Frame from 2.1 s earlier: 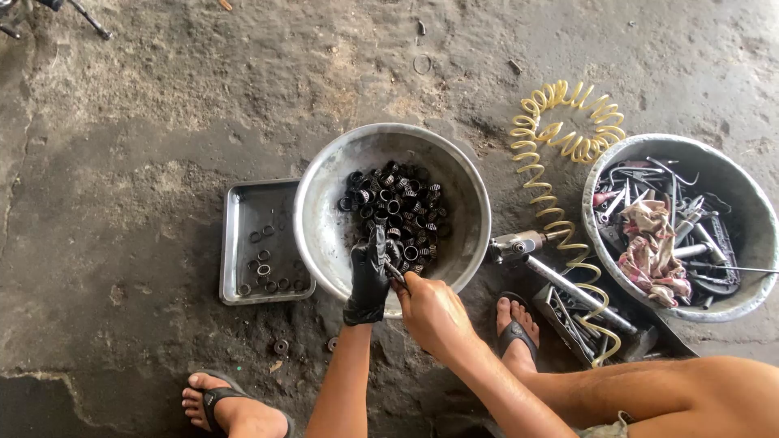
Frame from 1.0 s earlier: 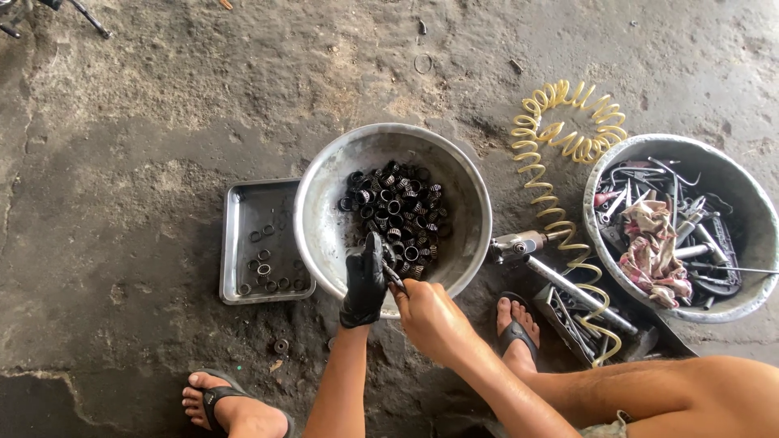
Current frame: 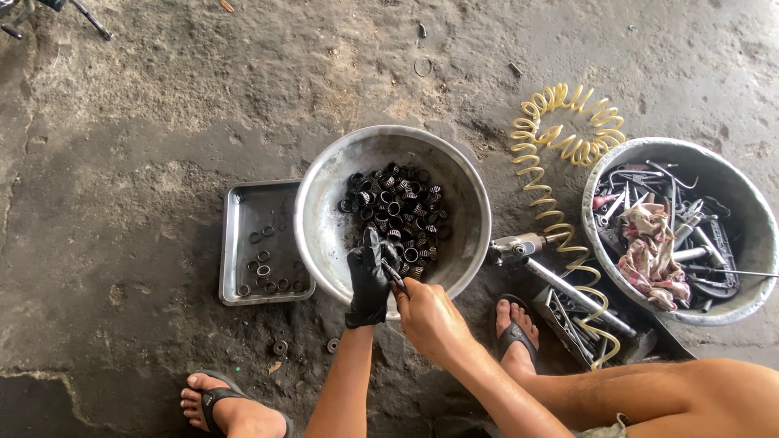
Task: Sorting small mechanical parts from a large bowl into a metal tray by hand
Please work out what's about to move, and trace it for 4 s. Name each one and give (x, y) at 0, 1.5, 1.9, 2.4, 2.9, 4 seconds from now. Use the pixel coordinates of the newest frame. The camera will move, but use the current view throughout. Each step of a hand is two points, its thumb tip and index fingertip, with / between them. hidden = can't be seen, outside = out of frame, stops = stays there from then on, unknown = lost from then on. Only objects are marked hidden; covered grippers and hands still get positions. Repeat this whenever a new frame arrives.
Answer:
left hand: (384, 253)/(375, 229) (378, 255)/(376, 234) (360, 237)/(382, 262) (382, 245)/(388, 269) (367, 233)/(381, 252) (368, 239)/(374, 247)

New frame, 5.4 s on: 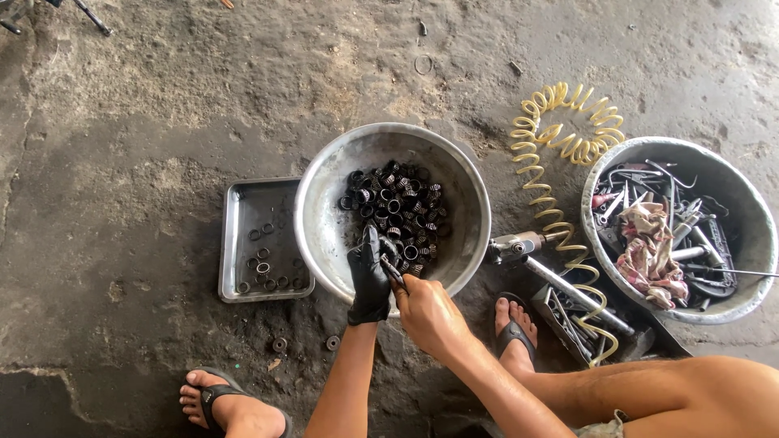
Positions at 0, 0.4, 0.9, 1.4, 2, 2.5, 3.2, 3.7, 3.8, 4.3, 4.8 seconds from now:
left hand: (372, 233)/(391, 257) (377, 248)/(373, 225) (376, 234)/(392, 254) (377, 235)/(391, 259) (378, 237)/(391, 263) (373, 240)/(388, 260) (373, 240)/(391, 257) (370, 236)/(384, 254) (370, 236)/(387, 256) (371, 240)/(385, 259) (380, 250)/(378, 235)
right hand: (397, 288)/(406, 305) (400, 286)/(412, 300) (397, 286)/(409, 300) (398, 287)/(407, 300) (400, 289)/(407, 301) (394, 290)/(404, 307) (397, 292)/(399, 307) (398, 289)/(403, 303) (397, 289)/(403, 302) (397, 293)/(403, 311) (414, 281)/(419, 286)

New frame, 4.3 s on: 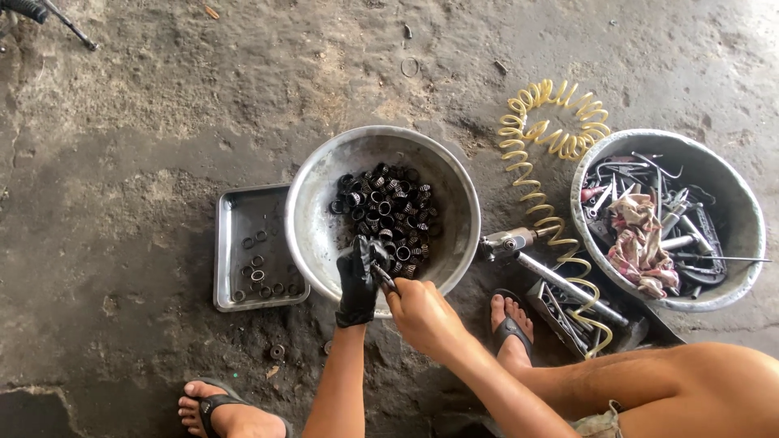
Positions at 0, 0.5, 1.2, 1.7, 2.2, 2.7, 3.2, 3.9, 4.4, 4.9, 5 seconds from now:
metal pliers: (385, 279) (398, 262) (406, 257) (413, 252) (416, 249) (416, 246) (421, 241) (396, 259) stops
small dark bearing ring: (372, 265) (378, 244) (371, 235) (362, 224) (333, 239) (306, 253) (280, 266) stops
left hand: (365, 241)/(379, 260) (374, 251)/(371, 236) (382, 246)/(374, 231) (376, 233)/(364, 218) (278, 213)/(272, 215) (253, 225)/(241, 223) (367, 204)/(355, 206) (366, 222)/(359, 209) (381, 225)/(390, 234) (377, 225)/(387, 239) (377, 225)/(387, 240)
right hand: (391, 292)/(398, 310) (408, 280)/(413, 285) (409, 269)/(417, 282) (410, 261)/(416, 282) (412, 257)/(418, 282) (412, 253)/(415, 282) (414, 250)/(416, 274) (399, 274)/(399, 293) (399, 276)/(399, 292) (400, 273)/(402, 285) (399, 274)/(402, 285)

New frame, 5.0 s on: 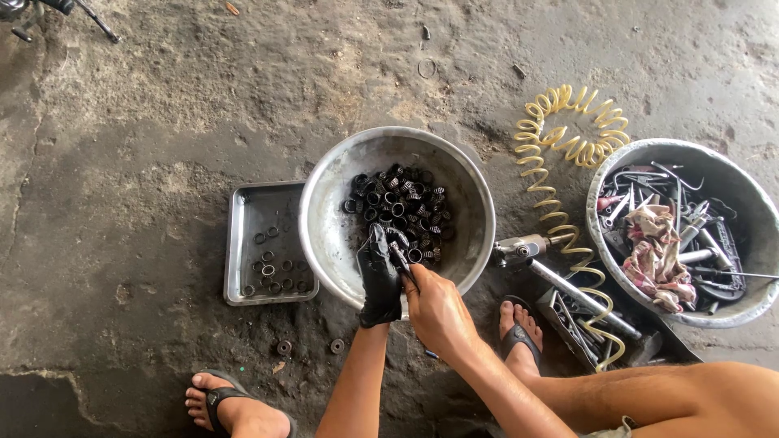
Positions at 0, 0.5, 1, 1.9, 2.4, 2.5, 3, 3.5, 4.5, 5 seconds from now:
metal pliers: (403, 263) (397, 267) (388, 274) (391, 278) (392, 281) (390, 282) (391, 283) (394, 278) (393, 285) (388, 279)
small dark bearing ring: (392, 246) (386, 253) (377, 259) (378, 264) (379, 268) (377, 269) (380, 269) (383, 263) (382, 270) (374, 265)
left hand: (384, 226)/(394, 242) (376, 229)/(387, 251) (365, 235)/(381, 259) (366, 239)/(382, 267) (372, 245)/(386, 270) (366, 245)/(384, 268) (370, 246)/(389, 268) (371, 243)/(388, 250) (369, 242)/(383, 266) (369, 256)/(373, 251)
right hand: (406, 277)/(408, 288) (403, 284)/(409, 296) (398, 296)/(409, 307) (396, 296)/(407, 313) (397, 299)/(408, 316) (393, 296)/(407, 319) (390, 297)/(400, 327) (399, 291)/(412, 303) (399, 296)/(406, 318) (397, 296)/(404, 298)

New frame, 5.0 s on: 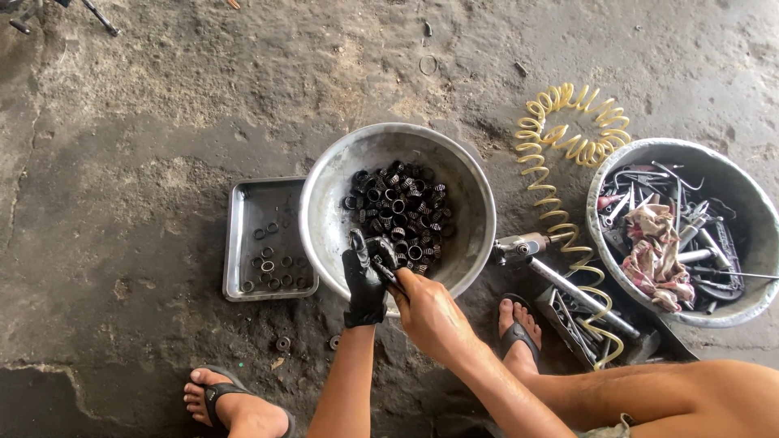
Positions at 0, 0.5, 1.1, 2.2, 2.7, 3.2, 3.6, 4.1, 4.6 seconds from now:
left hand: (368, 253)/(372, 248) (375, 253)/(375, 253) (372, 243)/(389, 261) (373, 258)/(381, 251) (365, 242)/(378, 252) (370, 241)/(382, 259) (362, 237)/(384, 260) (383, 253)/(378, 233) (366, 240)/(386, 248)
right hand: (396, 292)/(403, 294) (396, 292)/(404, 299) (397, 297)/(402, 311) (398, 293)/(406, 310) (396, 290)/(407, 305) (399, 293)/(405, 308) (398, 293)/(403, 307) (405, 287)/(412, 301) (401, 289)/(409, 306)

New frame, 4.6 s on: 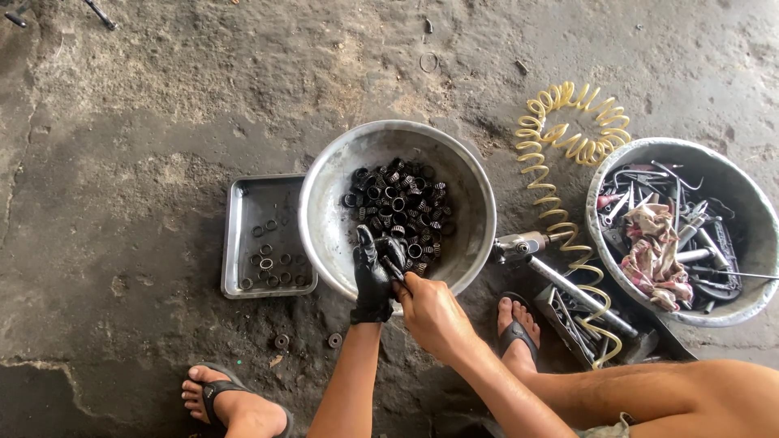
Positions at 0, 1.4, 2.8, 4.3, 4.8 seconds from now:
left hand: (366, 239)/(386, 247) (365, 242)/(382, 244) (369, 230)/(398, 245) (362, 233)/(398, 257) (386, 251)/(385, 239)

